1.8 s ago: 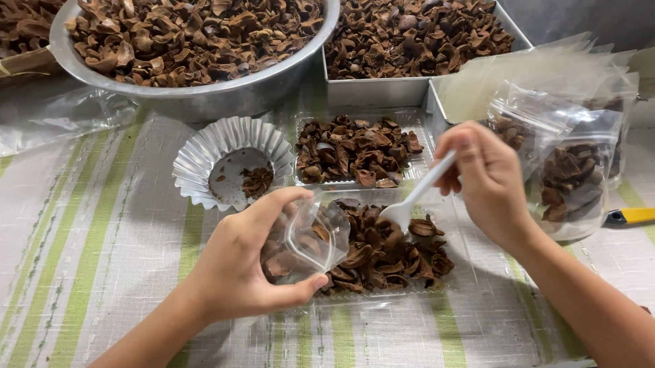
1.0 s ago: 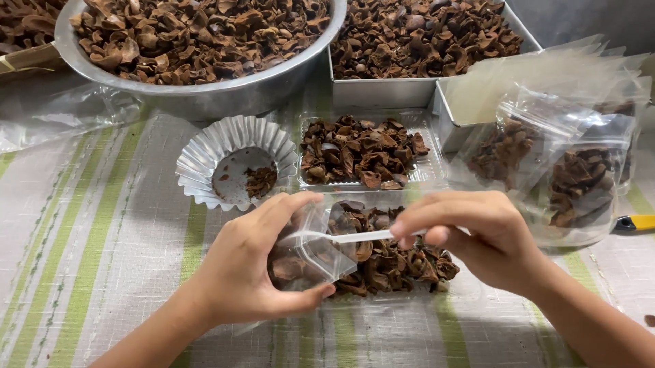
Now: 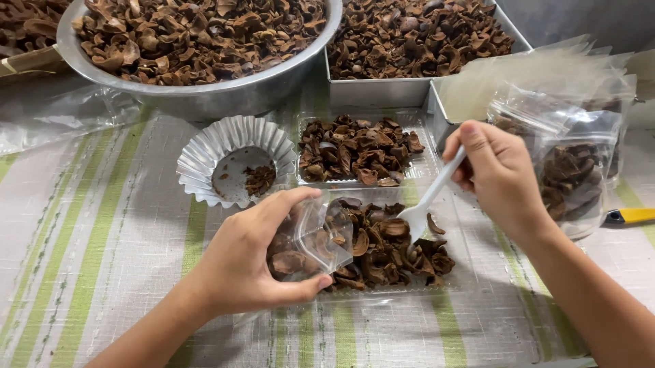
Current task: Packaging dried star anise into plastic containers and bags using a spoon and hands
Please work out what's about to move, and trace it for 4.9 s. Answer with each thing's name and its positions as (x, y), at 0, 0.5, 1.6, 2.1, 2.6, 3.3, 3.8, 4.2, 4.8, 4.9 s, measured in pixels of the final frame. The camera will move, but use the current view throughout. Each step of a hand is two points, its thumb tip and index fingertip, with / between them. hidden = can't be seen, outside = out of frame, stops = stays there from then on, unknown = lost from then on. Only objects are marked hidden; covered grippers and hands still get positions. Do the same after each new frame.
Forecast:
white plastic spoon: (435, 189) (415, 179) (391, 195) (327, 236) (390, 225) (453, 204) (439, 176) (422, 195) (425, 185) (413, 181)
clear zip pouch: (309, 242) (310, 242) (309, 243) (305, 239) (302, 240) (291, 243) (273, 228) (281, 225) (286, 235) (299, 235)
left hand: (328, 283)/(321, 197) (329, 283)/(321, 196) (327, 283)/(319, 196) (328, 277)/(315, 190) (328, 276)/(314, 199) (307, 288)/(293, 192) (292, 249)/(277, 181) (302, 258)/(291, 188) (311, 271)/(288, 195) (318, 277)/(302, 201)
right hand: (467, 125)/(448, 160) (490, 141)/(456, 155) (457, 168)/(424, 177) (411, 240)/(379, 239) (460, 222)/(421, 223) (561, 199)/(508, 194) (468, 150)/(452, 156) (454, 196)/(444, 180) (454, 168)/(443, 166) (440, 160)/(427, 164)

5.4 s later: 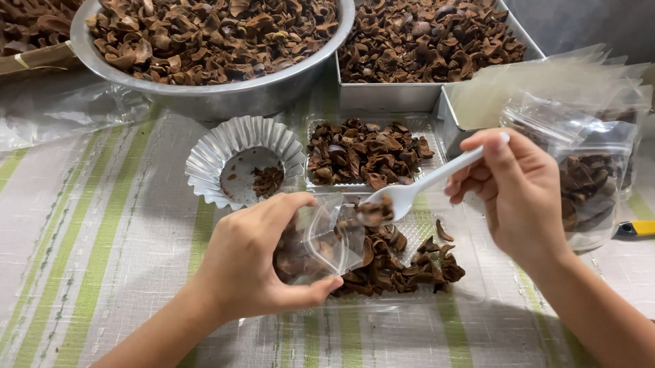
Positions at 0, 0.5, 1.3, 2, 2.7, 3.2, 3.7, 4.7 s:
white plastic spoon: (435, 176) (462, 184) (411, 188) (416, 173) (405, 235) (438, 221) (396, 232) (456, 152)
clear zip pouch: (317, 243) (313, 240) (312, 240) (313, 240) (314, 243) (312, 240) (309, 236) (347, 194)
left hand: (336, 282)/(315, 208) (334, 276)/(310, 205) (335, 276)/(310, 207) (335, 272)/(310, 204) (338, 282)/(314, 206) (338, 283)/(310, 206) (336, 276)/(307, 202) (367, 228)/(356, 132)
right hand: (489, 144)/(462, 153) (515, 155)/(491, 164) (445, 151)/(427, 169) (489, 151)/(463, 157) (492, 220)/(461, 219) (533, 218)/(499, 210) (466, 236)/(437, 228) (401, 155)/(390, 127)

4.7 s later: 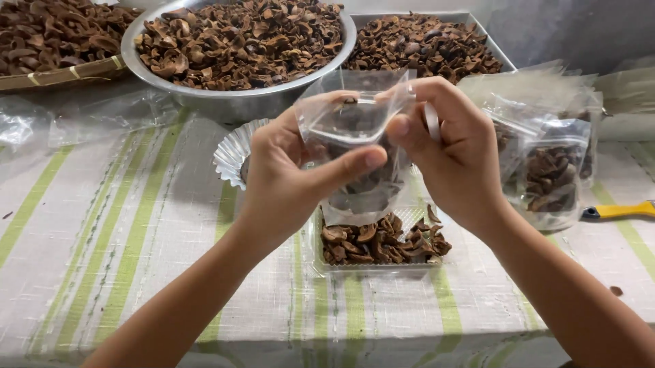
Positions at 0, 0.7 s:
clear zip pouch: (356, 151) (443, 179)
left hand: (371, 162)/(363, 107) (440, 138)/(422, 70)
right hand: (394, 122)/(386, 107) (468, 151)/(433, 133)

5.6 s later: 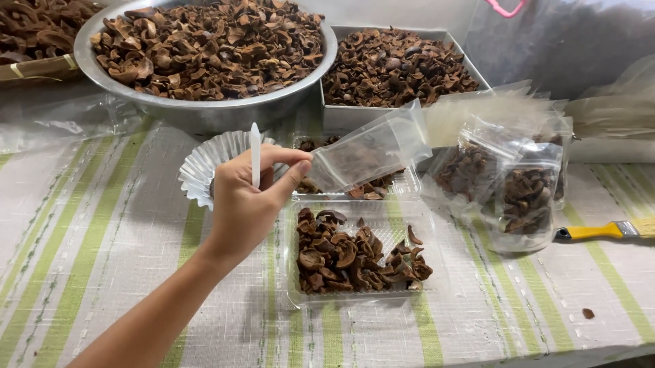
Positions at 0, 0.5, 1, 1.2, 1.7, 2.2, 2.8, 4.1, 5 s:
white plastic spoon: (256, 164) (259, 166) (248, 155) (235, 154) (285, 203) (517, 148) (435, 158) (411, 169) (431, 175)
clear zip pouch: (368, 151) (370, 153) (358, 168) (330, 198) (307, 186) (293, 181) (313, 210) (301, 225) (315, 203)
left hand: (308, 166)/(314, 162) (307, 168)/(313, 164) (304, 165)/(312, 167) (305, 169)/(313, 164) (349, 215)/(316, 144) (335, 213)/(292, 127) (340, 222)/(322, 186) (341, 241)/(291, 219) (351, 224)/(323, 191)

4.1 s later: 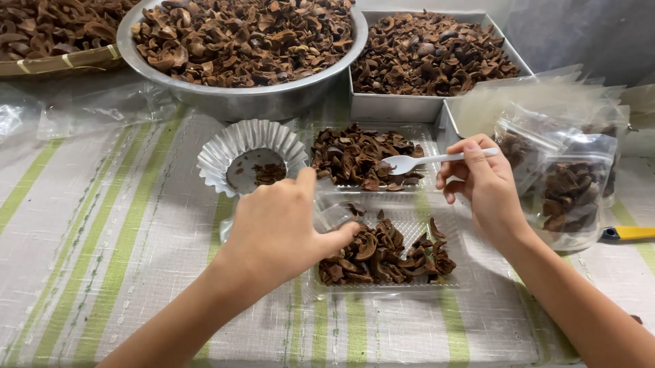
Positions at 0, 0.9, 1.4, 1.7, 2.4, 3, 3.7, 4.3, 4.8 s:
white plastic spoon: (438, 158) (459, 164) (445, 159) (449, 164) (435, 175) (419, 168) (404, 187) hidden hidden
clear zip pouch: (322, 212) (337, 189) (337, 190) (337, 197) (335, 187) (335, 186) (345, 194) (328, 194) (329, 192)
left hand: (362, 229)/(312, 205) (373, 212)/(345, 178) (372, 215)/(345, 180) (375, 221)/(350, 179) (373, 210)/(346, 176) (373, 211)/(345, 174) (380, 219)/(345, 178) (367, 215)/(345, 178) (370, 215)/(345, 180)
right hand: (469, 144)/(456, 156) (491, 147)/(471, 161) (478, 141)/(460, 154) (492, 144)/(472, 158) (479, 153)/(457, 166) (451, 153)/(435, 161) (442, 195)/(419, 188) unknown

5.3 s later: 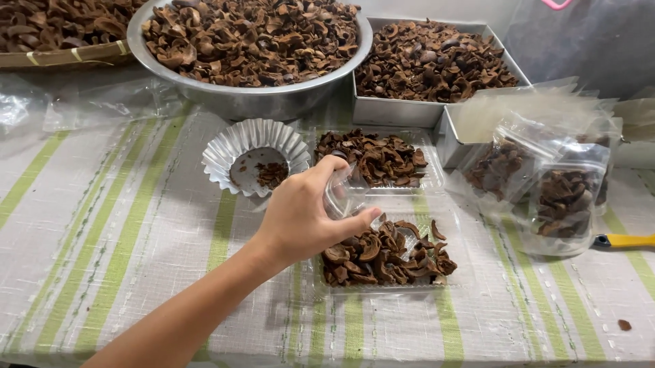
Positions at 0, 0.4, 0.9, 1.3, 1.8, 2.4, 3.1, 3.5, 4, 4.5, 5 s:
white plastic spoon: hidden (449, 207) (423, 172) (410, 196) (447, 169) (475, 190) (446, 176) (457, 181) (419, 194) (462, 174) (462, 188)
clear zip pouch: (339, 194) (340, 194) (348, 202) (344, 197) (350, 207) (343, 199) stops
left hand: (376, 217)/(352, 182) (379, 216)/(354, 180) (381, 227)/(357, 182) stops

